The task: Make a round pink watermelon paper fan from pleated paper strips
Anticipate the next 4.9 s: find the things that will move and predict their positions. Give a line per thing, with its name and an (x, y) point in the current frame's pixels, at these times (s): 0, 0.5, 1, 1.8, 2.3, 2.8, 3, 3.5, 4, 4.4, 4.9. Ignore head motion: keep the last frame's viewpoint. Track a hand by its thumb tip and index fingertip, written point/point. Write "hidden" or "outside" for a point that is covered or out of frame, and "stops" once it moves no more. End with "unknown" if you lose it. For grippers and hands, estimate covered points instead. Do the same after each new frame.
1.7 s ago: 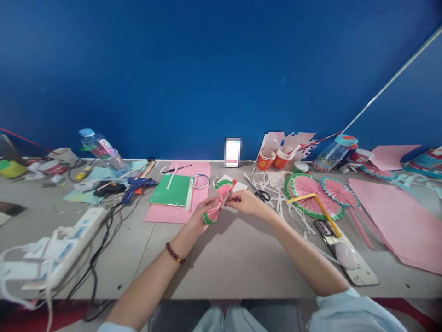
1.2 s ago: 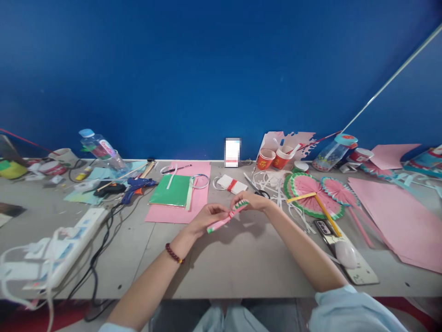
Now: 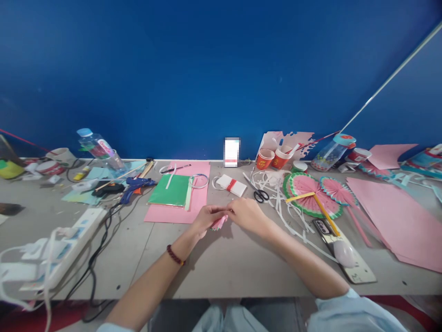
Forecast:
pleated pink paper fan with green edges: (221, 220) (223, 203) (220, 203) (221, 203) (219, 202) (235, 225) (233, 224) (220, 215) (218, 202) stops
left hand: (229, 211)/(230, 213) (222, 205)/(223, 204) (219, 202)/(218, 199) (220, 202)/(220, 199) (219, 201)/(218, 197) (234, 224)/(232, 220) (233, 224)/(231, 220) (225, 207)/(225, 208) (219, 202)/(218, 199) stops
right hand: (229, 210)/(231, 216) (232, 213)/(228, 213) (231, 203)/(230, 209) (232, 202)/(231, 207) (226, 204)/(224, 208) (236, 217)/(235, 217) (234, 217)/(235, 218) (230, 206)/(231, 210) (230, 204)/(230, 208) (229, 204)/(228, 207) (223, 202)/(223, 204)

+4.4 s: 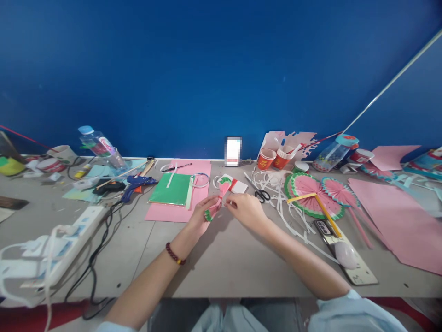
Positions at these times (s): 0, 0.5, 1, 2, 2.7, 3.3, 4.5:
right hand: (230, 204)/(229, 207) (224, 202)/(224, 203) (226, 204)/(226, 206) (222, 200)/(226, 203) (223, 198)/(223, 201) (220, 203)/(222, 197) (223, 201)/(222, 201)

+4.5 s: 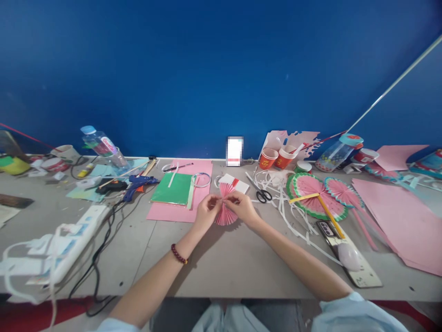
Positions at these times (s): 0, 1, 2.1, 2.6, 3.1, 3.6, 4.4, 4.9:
pleated pink paper fan with green edges: (225, 204) (233, 214) (232, 216) (231, 210) (231, 209) (232, 212) stops
left hand: (223, 202)/(221, 200) (229, 209)/(229, 210) (229, 209)/(229, 211) (232, 209)/(229, 210) (231, 209)/(225, 210) (232, 210)/(226, 208) (230, 212)/(232, 211) (229, 210)/(228, 211)
right hand: (225, 201)/(224, 201) (232, 210)/(230, 211) (233, 213)/(231, 213) (234, 212)/(231, 213) (234, 212)/(229, 210) (234, 211)/(229, 211) (234, 213)/(231, 215) (231, 214)/(230, 213)

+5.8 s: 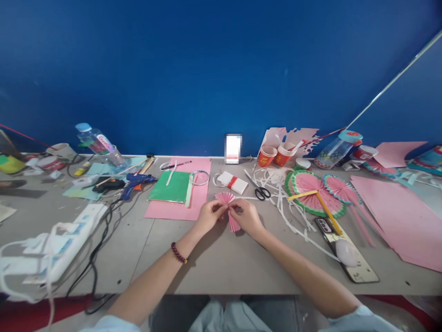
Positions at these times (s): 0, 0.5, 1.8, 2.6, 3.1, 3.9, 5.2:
left hand: (229, 206)/(227, 209) (228, 206)/(227, 209) (222, 211)/(224, 208) (220, 209)/(222, 210) (218, 209)/(222, 210) (218, 205)/(220, 203) (225, 208)/(226, 209)

